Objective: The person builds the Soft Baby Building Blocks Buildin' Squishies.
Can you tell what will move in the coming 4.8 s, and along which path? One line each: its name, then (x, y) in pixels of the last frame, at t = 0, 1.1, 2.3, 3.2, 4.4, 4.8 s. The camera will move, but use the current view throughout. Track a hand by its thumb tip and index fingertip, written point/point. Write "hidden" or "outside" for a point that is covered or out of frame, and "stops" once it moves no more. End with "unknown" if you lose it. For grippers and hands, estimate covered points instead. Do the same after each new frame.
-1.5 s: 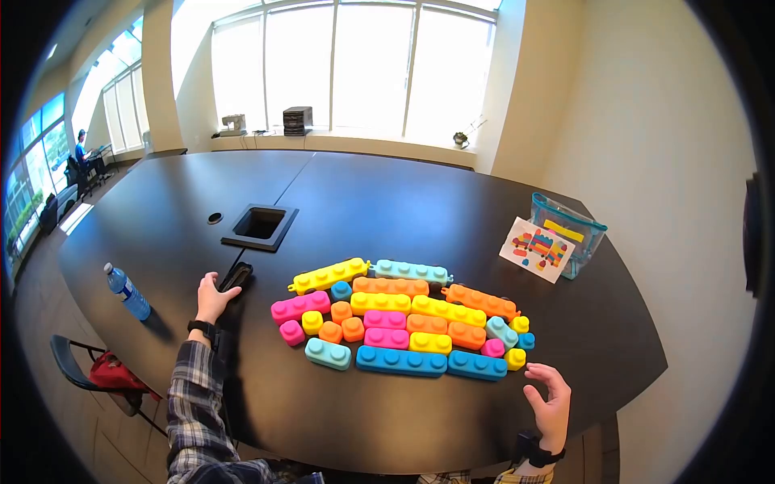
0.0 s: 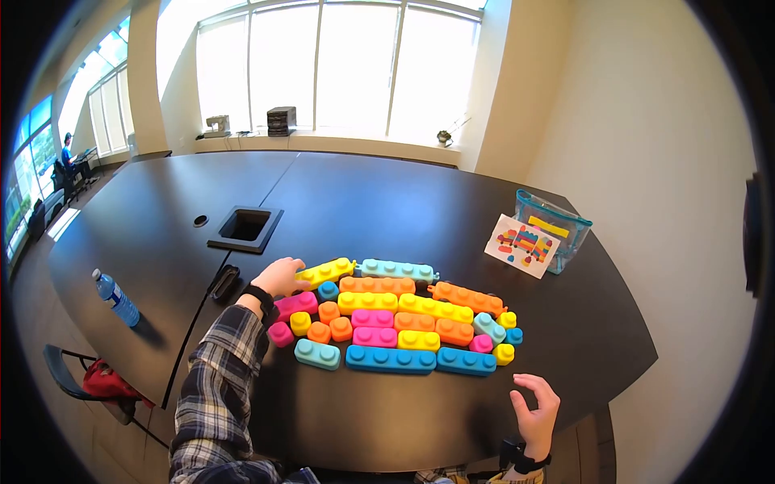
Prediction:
yellow wheeled base block: (322, 273) (392, 398) stops
pink one-stud block: (280, 334) (280, 334) (280, 334) (334, 372) (356, 385) (356, 385)
left hand: (309, 283)/(301, 267) (360, 408)/(361, 384) (330, 377)/(325, 357) (330, 385)/(329, 356) (308, 351)/(301, 319) (271, 320)/(270, 300)
right hand: (512, 389)/(518, 379) (438, 403)/(439, 380) (432, 399)/(428, 384) (433, 399)/(427, 384) (432, 399)/(427, 383) (437, 396)/(435, 370)

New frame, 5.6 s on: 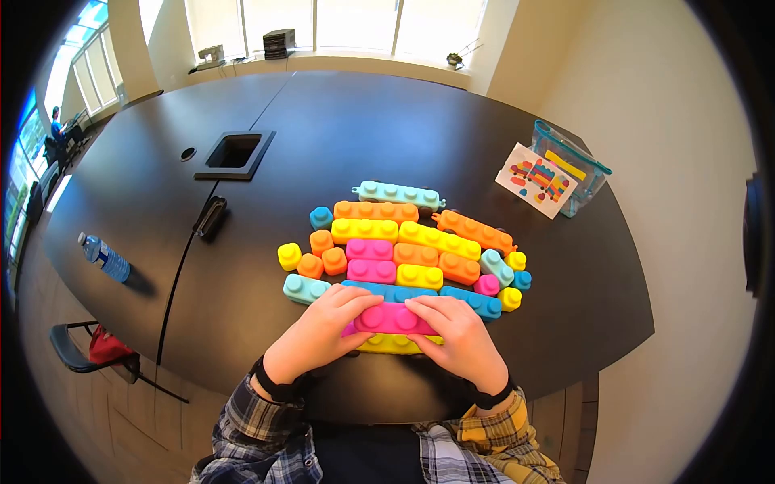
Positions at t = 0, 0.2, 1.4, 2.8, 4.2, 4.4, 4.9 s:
pink three-stud block: (394, 318) (407, 320) (406, 332) (395, 332) stops
yellow one-stud block: (289, 255) (289, 255) (289, 255) (346, 299) (369, 327) stops
left hand: (368, 335)/(382, 297) (356, 335)/(362, 292) (354, 342)/(352, 317) (354, 316)/(345, 278) (370, 343)/(373, 311) (369, 343)/(375, 309) (348, 339)/(348, 312)
right hand: (414, 334)/(410, 301) (423, 337)/(421, 304) (423, 346)/(425, 315) stops

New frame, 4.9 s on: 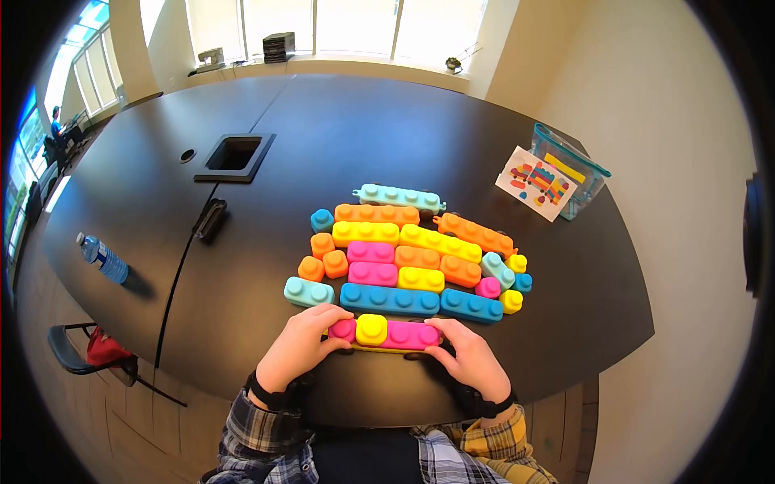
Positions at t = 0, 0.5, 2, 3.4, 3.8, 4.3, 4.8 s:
light blue two-stud block: (309, 292) (308, 296) (413, 324) (426, 328) stops
orange one-stud block: (311, 269) (311, 269) (311, 269) (311, 269) (311, 269) (326, 273) (388, 327)
left hand: (350, 342)/(350, 315) (299, 306)/(298, 270) (348, 342)/(345, 317) (329, 330)/(332, 300) (300, 275)/(312, 254) (324, 288)/(327, 257) (380, 341)/(400, 310)

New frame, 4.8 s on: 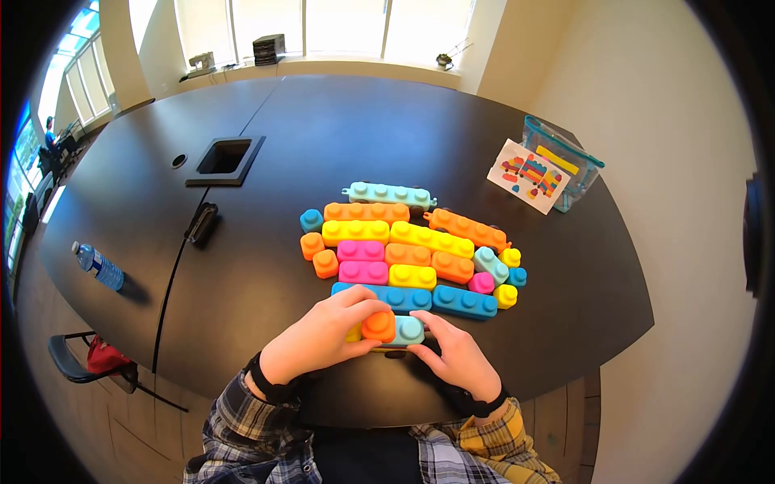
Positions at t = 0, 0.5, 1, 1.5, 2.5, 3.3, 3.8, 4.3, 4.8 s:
yellow wheeled base block: (375, 348) (361, 349) (359, 348) (359, 352) (380, 351) (362, 348) (270, 237) (275, 253) (281, 248)
pink three-stud block: hidden hidden hidden hidden hidden hidden (264, 234) (272, 247) (278, 242)
yellow one-stud block: (352, 332) (344, 328) (346, 328) (345, 330) (351, 331) (334, 328) (233, 237) (245, 245) (252, 238)
light blue two-stud block: (403, 330) (400, 330) (401, 331) (403, 334) (390, 347) (303, 261) (267, 219) (277, 233) (284, 228)
orange one-stud block: (378, 325) (377, 326) (379, 326) (378, 328) (378, 327) (370, 328) (247, 209) (260, 221) (267, 215)
orange one-stud block: (325, 264) (325, 264) (325, 263) (370, 270) (413, 328) (405, 329) (268, 191) (280, 205) (288, 201)
left hand: (370, 340)/(388, 309) (355, 321)/(357, 280) (324, 272)/(326, 252) (363, 285)/(376, 242) (361, 344)/(376, 299) (331, 344)/(334, 315) (249, 256)/(233, 230) (255, 266)/(239, 241) (262, 263)/(246, 238)
right hand: (409, 345)/(413, 311) (407, 345)/(411, 311) (410, 349)/(414, 310) (420, 328)/(429, 276) (413, 347)/(416, 311) (397, 348)/(397, 316) (400, 337)/(400, 313) (416, 319)/(416, 292) (426, 202)/(429, 186)

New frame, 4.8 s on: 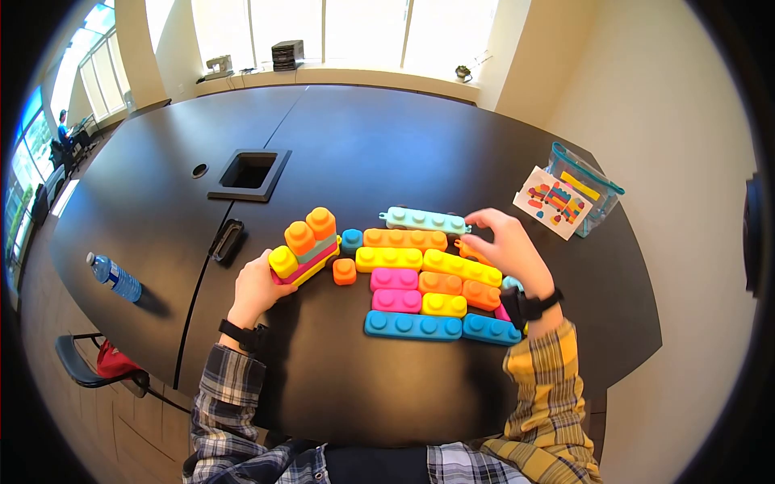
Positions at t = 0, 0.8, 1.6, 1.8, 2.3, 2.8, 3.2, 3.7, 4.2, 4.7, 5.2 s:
yellow wheeled base block: (311, 269) (310, 285) stops
light blue wheeled base block: (425, 220) (423, 220) (417, 359) (413, 369) (420, 366) (420, 364) (421, 362) (423, 362) (426, 368) stops
orange four-stud block: (406, 240) (406, 240) (406, 240) (406, 240) (406, 240) (406, 240) (406, 240) (406, 238) (421, 227) (431, 348) (424, 356)
left hand: (294, 285)/(277, 259) (313, 297)/(290, 254) (372, 381)/(377, 333) (381, 387)/(389, 350) (382, 377)/(384, 351) (381, 374)/(380, 349) (382, 374)/(380, 348) (385, 374)/(386, 346) (375, 359)/(374, 307) (380, 354)/(385, 323) (378, 365)/(379, 341)
right hand: (465, 235)/(468, 219) (446, 231)/(435, 211) (448, 373)/(442, 342) (439, 380)/(434, 352) (456, 370)/(459, 351) (458, 366)/(460, 351) (472, 338)/(475, 312) (441, 238)/(442, 225) (459, 223)/(460, 211) (476, 353)/(479, 334) (465, 362)/(467, 343)

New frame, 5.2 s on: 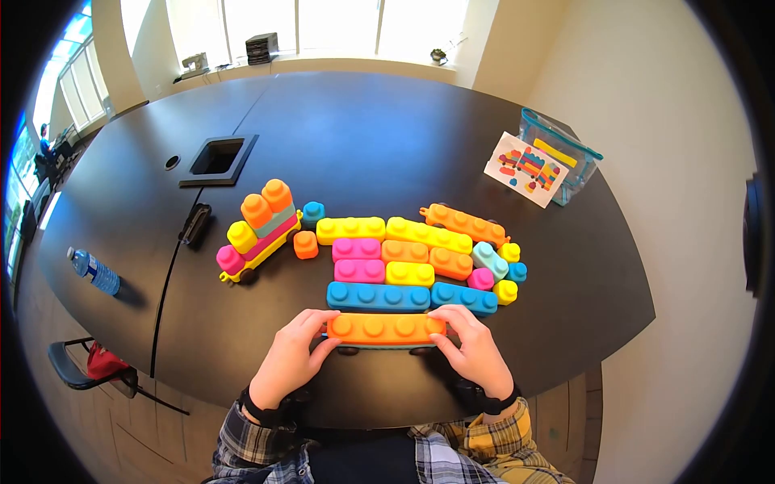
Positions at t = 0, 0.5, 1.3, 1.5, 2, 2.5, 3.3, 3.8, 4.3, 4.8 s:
dark blue one-stud block: (312, 214) (312, 214) (312, 214) (312, 214) (321, 227) (333, 245) (338, 332) stops
left hand: (338, 339)/(337, 312) (337, 340)/(335, 317) (337, 343)/(334, 320) (320, 294)/(319, 283) (316, 210)/(317, 211) (325, 248)/(333, 227) (337, 340)/(345, 317) (344, 348)/(346, 308) (339, 344)/(339, 314) (338, 342)/(336, 315)
right hand: (432, 334)/(432, 313) (430, 336)/(431, 316) (428, 343)/(431, 320) (427, 343)/(430, 321) (426, 343)/(428, 321) (426, 343)/(429, 321) (425, 342)/(428, 319) (425, 341)/(426, 320) (425, 342)/(428, 321) (421, 259)/(425, 237)

